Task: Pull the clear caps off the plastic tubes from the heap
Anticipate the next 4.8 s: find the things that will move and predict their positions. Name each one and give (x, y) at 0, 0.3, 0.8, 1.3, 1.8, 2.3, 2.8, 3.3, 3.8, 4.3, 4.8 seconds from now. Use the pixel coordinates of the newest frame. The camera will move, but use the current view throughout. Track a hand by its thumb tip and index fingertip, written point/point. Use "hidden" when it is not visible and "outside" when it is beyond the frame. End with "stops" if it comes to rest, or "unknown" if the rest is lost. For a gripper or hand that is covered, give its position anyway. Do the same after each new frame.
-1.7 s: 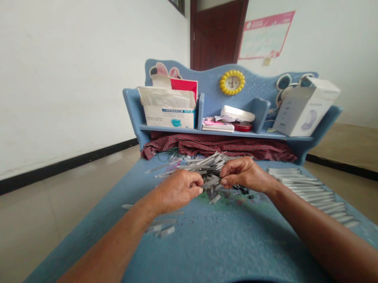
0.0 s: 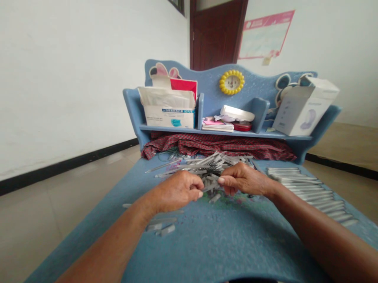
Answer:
translucent grey pen tube: (207, 187) (207, 186) (207, 185) (207, 187) (206, 185) (195, 170) (192, 166) (194, 166) (189, 163) (191, 166) (192, 164)
clear pen cap: hidden hidden hidden hidden hidden hidden hidden (207, 192) (209, 179) (210, 178) (210, 176)
left hand: (201, 197)/(202, 201) (201, 196)/(201, 199) (202, 195)/(203, 197) (202, 195)/(200, 197) (202, 191)/(200, 195) (202, 170)/(199, 173) (199, 164)/(198, 168) (201, 166)/(199, 169) (197, 164)/(193, 170) (198, 166)/(195, 167) (199, 165)/(197, 169)
right hand: (219, 185)/(228, 194) (218, 184)/(228, 193) (219, 187)/(221, 187) (216, 188)/(228, 195) (215, 176)/(227, 192) (219, 200)/(220, 201) (207, 195)/(209, 199) (205, 193)/(208, 197) (207, 180)/(209, 187) (210, 179)/(213, 187) (210, 178)/(212, 185)

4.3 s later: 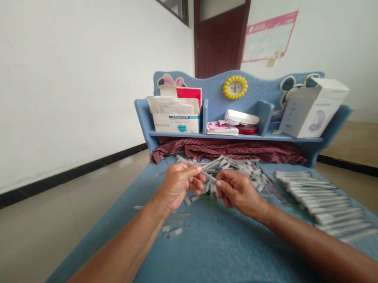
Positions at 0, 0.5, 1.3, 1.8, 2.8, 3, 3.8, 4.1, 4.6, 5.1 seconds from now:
translucent grey pen tube: (197, 169) (198, 167) (212, 181) (235, 199) hidden hidden hidden hidden hidden hidden
clear pen cap: (216, 182) (215, 179) (225, 205) (231, 210) hidden hidden hidden hidden hidden hidden
translucent grey pen tube: hidden hidden hidden hidden hidden hidden hidden (179, 211) (199, 177) (204, 177)
thin black pen refill: hidden hidden hidden hidden hidden (267, 175) (235, 188) (223, 172) (228, 173) (231, 172)
left hand: (204, 169)/(201, 171) (205, 168)/(203, 172) (216, 172)/(209, 186) (224, 184)/(216, 200) (201, 197)/(195, 200) (187, 207)/(190, 209) (188, 209)/(191, 214) (204, 196)/(202, 197) (204, 179)/(204, 179) (204, 180)/(206, 182)
right hand: (215, 182)/(219, 190) (215, 181)/(217, 188) (224, 184)/(216, 181) (249, 194)/(249, 196) (305, 187)/(300, 189) (272, 194)/(273, 196) (243, 190)/(242, 189) (232, 177)/(231, 178) (243, 172)/(240, 175) (257, 172)/(256, 177)

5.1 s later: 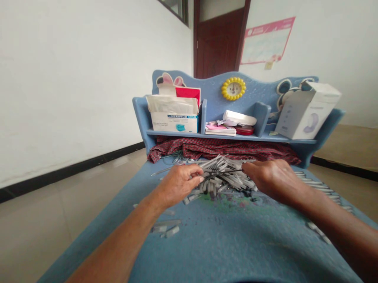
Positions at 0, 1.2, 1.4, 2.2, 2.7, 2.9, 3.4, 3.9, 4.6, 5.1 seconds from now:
translucent grey pen tube: (202, 176) (200, 170) (203, 171) (211, 178) (210, 177) (211, 178) (215, 184) stops
thin black pen refill: (229, 171) (219, 176) (217, 175) (217, 175) hidden hidden hidden hidden hidden hidden
left hand: (202, 180)/(204, 181) (203, 167)/(202, 167) (205, 170)/(205, 169) (212, 180)/(212, 183) (213, 182)/(212, 186) (213, 184)/(213, 188) (216, 192)/(217, 196) (214, 191)/(216, 196) stops
right hand: (254, 172)/(253, 177) (229, 181)/(232, 184) (224, 182)/(227, 182) (220, 170)/(219, 170) (218, 172)/(217, 172) (218, 175)/(219, 176) (226, 186)/(222, 190) (222, 188)/(225, 191) (220, 185)/(230, 192) (220, 185)/(228, 192)

